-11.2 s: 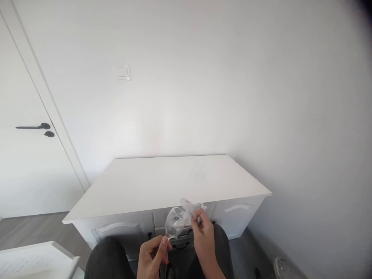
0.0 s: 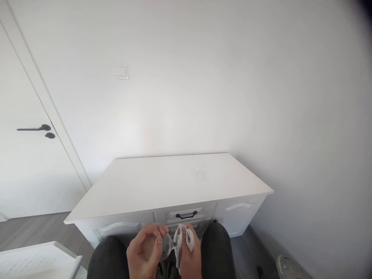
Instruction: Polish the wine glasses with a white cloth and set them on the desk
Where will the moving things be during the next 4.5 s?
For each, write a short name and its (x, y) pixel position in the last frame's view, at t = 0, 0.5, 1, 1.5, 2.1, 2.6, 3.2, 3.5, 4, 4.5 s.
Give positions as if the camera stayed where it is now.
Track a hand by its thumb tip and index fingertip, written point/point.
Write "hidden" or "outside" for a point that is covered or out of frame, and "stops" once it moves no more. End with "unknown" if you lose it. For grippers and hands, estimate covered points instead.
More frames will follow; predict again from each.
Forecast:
white cloth: (184, 240) (172, 250) (167, 261) (207, 215) (210, 184) (219, 192) (213, 188) (209, 185) (208, 183) (194, 184)
clear wine glass: (167, 246) (162, 253) (165, 247) (205, 214) (210, 178) (211, 181) (210, 178) (207, 175) (206, 173) (192, 174)
clear wine glass: (197, 170) (197, 170) (197, 170) (197, 170) (197, 170) (197, 170) (197, 170) (198, 166) (194, 165) (168, 166)
clear wine glass: (203, 168) (203, 168) (203, 168) (203, 168) (203, 168) (203, 168) (203, 168) (207, 158) (203, 158) (190, 161)
left hand: (162, 234)/(162, 242) (155, 240)/(154, 248) (164, 248)/(164, 253) (157, 237)/(158, 239) (148, 249)/(146, 255) (146, 246)/(146, 248) (189, 182)/(189, 176) (197, 181)/(197, 175) (192, 180)/(192, 174) (169, 182)/(169, 176)
right hand: (179, 231)/(177, 240) (165, 242)/(168, 246) (164, 258)/(162, 251) (200, 210)/(199, 212) (208, 183)/(209, 182) (214, 189)/(216, 188) (206, 183)/(205, 175) (203, 182)/(199, 174) (201, 181)/(197, 174) (188, 182)/(185, 175)

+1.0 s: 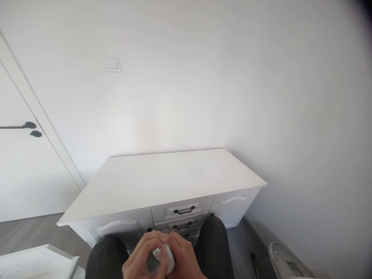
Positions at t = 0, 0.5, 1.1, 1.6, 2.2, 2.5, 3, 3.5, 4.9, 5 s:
white cloth: (166, 257) (205, 210) (208, 179) (216, 187) (210, 183) (207, 180) (205, 179) (191, 180) (137, 187) (137, 188)
clear wine glass: (164, 244) (203, 209) (207, 174) (208, 177) (207, 173) (205, 170) (203, 169) (189, 170) (132, 179) (131, 178)
clear wine glass: (193, 166) (193, 166) (193, 166) (193, 166) (193, 166) (196, 162) (192, 161) (165, 163) (118, 174) (117, 174)
clear wine glass: (199, 164) (199, 164) (199, 164) (199, 164) (199, 164) (205, 154) (201, 154) (188, 157) (133, 168) (132, 169)
left hand: (163, 245)/(164, 250) (156, 234)/(157, 236) (147, 246)/(145, 251) (145, 243)/(145, 245) (186, 178)/(186, 172) (195, 177)/(195, 171) (190, 176)/(189, 170) (166, 179)/(166, 172) (120, 186)/(122, 182) (119, 185)/(121, 182)
right hand: (164, 253)/(161, 247) (198, 205)/(197, 207) (205, 179)/(207, 177) (211, 184)/(213, 183) (204, 178)/(203, 170) (200, 177)/(197, 170) (199, 177)/(195, 170) (185, 178)/(183, 171) (128, 189)/(128, 182) (129, 191)/(130, 182)

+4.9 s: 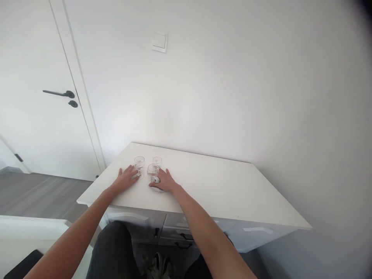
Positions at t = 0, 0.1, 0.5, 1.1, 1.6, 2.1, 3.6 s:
white cloth: (156, 184) (156, 185) (178, 206) (177, 278) (202, 277) (202, 246) (210, 263)
clear wine glass: (153, 174) (152, 173) (148, 179) (151, 169) (151, 176) (179, 252) (188, 271)
left hand: (139, 176)/(140, 172) (138, 176)/(139, 171) (128, 190)/(126, 186) (157, 179)/(149, 174) (159, 183)/(156, 184) (178, 269)/(170, 273) (162, 261)/(163, 267)
right hand: (148, 184)/(148, 175) (148, 187)/(149, 176) (181, 198)/(177, 192) (182, 270)/(184, 273) (207, 265)/(204, 264) (206, 261)/(199, 251) (231, 266)/(219, 234)

